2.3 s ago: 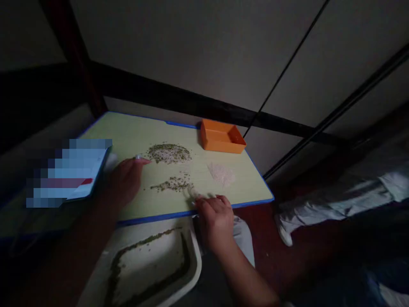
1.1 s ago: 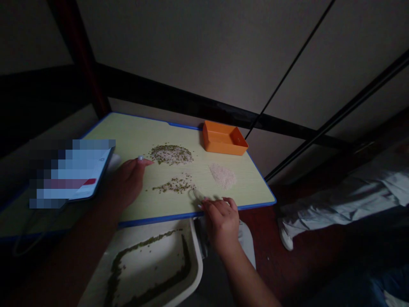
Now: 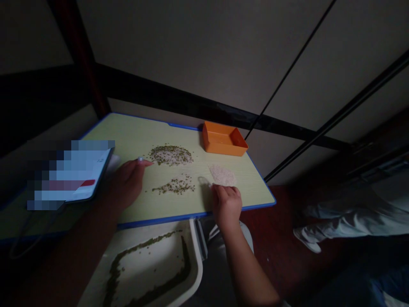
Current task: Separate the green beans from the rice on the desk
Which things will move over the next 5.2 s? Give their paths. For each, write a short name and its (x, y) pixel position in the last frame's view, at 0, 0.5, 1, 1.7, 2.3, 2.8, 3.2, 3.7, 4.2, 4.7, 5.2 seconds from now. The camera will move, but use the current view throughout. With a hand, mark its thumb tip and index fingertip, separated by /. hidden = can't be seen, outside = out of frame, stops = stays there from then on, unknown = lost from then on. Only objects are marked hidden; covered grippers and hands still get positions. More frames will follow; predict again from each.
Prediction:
clear plastic protractor: (205, 182) (192, 173) (171, 185) (201, 179) (204, 189) (200, 188) (199, 191) (204, 191) (204, 189) (203, 191) (203, 193)
small pile of green beans and rice: (176, 186) (176, 186) (166, 189) (173, 192) stops
right hand: (214, 187)/(211, 189) (200, 177)/(199, 179) (180, 191)/(179, 190) (213, 181)/(209, 180) (216, 192)/(211, 190) (213, 188)/(208, 188) (214, 191)/(209, 193) (218, 192)/(213, 192) (217, 189)/(212, 190) (217, 191)/(212, 192) (216, 192)/(211, 193)

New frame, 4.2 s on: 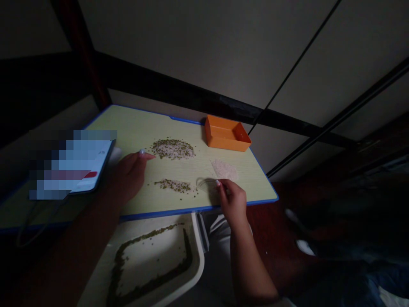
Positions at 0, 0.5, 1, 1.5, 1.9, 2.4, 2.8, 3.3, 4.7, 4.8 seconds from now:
clear plastic protractor: (206, 183) (205, 185) (205, 187) (204, 188) (205, 188) (205, 194) (201, 194) (202, 197) (199, 195) (199, 194)
right hand: (220, 184)/(214, 184) (219, 186)/(214, 187) (219, 187)/(213, 188) (219, 188)/(213, 188) (219, 189)/(214, 189) (220, 197)/(216, 195) (215, 197)/(210, 196) (216, 201)/(210, 199) (213, 198)/(209, 196) (213, 196)/(208, 194)

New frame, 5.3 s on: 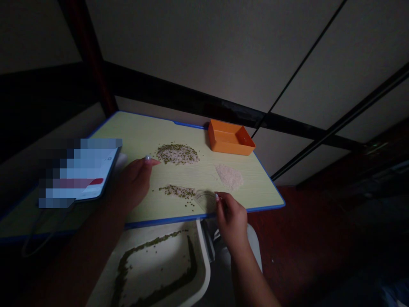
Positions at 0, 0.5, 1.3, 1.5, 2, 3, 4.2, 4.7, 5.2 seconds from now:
clear plastic protractor: (205, 197) (202, 193) (205, 198) (204, 199) (201, 198) (190, 204) (201, 206) (201, 210) (210, 199)
right hand: (219, 200)/(214, 196) (213, 196)/(208, 193) (215, 198)/(210, 196) (218, 199)/(212, 197) (215, 198)/(209, 195) (206, 201)/(199, 200) (216, 204)/(212, 207) (214, 219)/(208, 216) (223, 207)/(217, 204)

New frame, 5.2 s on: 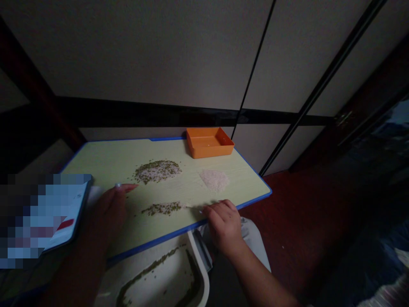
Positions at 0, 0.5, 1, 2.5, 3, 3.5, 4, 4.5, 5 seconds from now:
clear plastic protractor: (194, 209) (193, 213) (190, 218) (182, 222) (187, 214) (187, 216) (181, 223) (186, 214) (188, 212)
right hand: (208, 213)/(202, 212) (206, 216)/(200, 214) (203, 223)/(197, 221) (195, 227)/(187, 224) (200, 218)/(193, 215) (200, 220)/(192, 217) (194, 230)/(187, 226) (199, 223)/(192, 219) (200, 218)/(193, 215)

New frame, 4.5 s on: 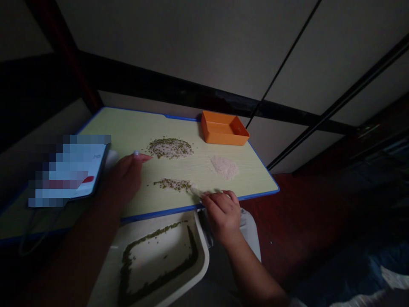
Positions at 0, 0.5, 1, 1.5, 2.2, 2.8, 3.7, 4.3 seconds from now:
clear plastic protractor: (196, 193) (198, 191) (200, 189) (197, 189) (189, 183) (206, 161) (204, 148) (205, 144)
right hand: (207, 203)/(201, 199) (209, 199)/(203, 195) (210, 196)/(205, 192) (210, 196)/(204, 192) (193, 191)/(192, 189) (212, 171)/(211, 171) (210, 151)/(210, 146) (214, 141)/(213, 137)

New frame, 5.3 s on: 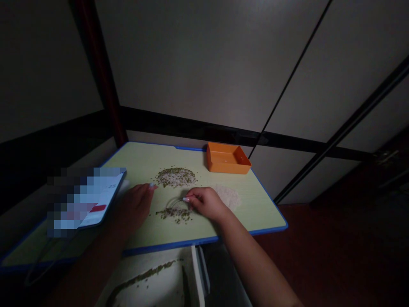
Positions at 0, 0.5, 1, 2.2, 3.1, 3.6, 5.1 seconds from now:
clear plastic protractor: (177, 205) (180, 202) (179, 205) (195, 195) (183, 208) (184, 210) (183, 213)
left hand: (152, 188)/(156, 195) (156, 191)/(157, 194) (153, 192)/(154, 192) (158, 198)/(161, 192) (152, 193)/(157, 188) stops
right hand: (185, 200)/(185, 203) (187, 197)/(186, 200) (186, 201)/(186, 204) (203, 189)/(202, 194) (192, 201)/(192, 207) (191, 202)/(194, 209) (189, 209)/(194, 214)

